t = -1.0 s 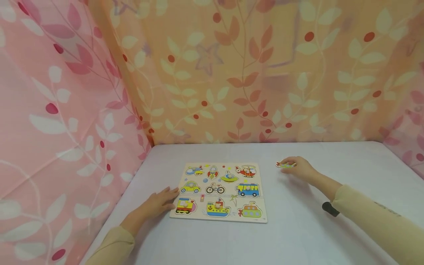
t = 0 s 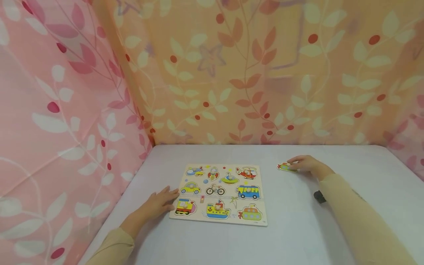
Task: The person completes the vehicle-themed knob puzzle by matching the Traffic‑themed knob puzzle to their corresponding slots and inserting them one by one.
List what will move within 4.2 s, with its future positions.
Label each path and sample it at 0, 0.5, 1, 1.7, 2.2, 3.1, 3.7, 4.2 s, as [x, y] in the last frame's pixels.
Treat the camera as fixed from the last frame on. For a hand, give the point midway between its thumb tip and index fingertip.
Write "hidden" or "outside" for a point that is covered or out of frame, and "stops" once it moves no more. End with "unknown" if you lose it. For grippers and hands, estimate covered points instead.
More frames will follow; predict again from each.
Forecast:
green submarine puzzle piece: [287, 167] [287, 167] [289, 168] [285, 180] [274, 193] [255, 208] [254, 212] hidden
right hand: [289, 165] [288, 166] [291, 167] [286, 178] [274, 192] [256, 206] [254, 209] unknown

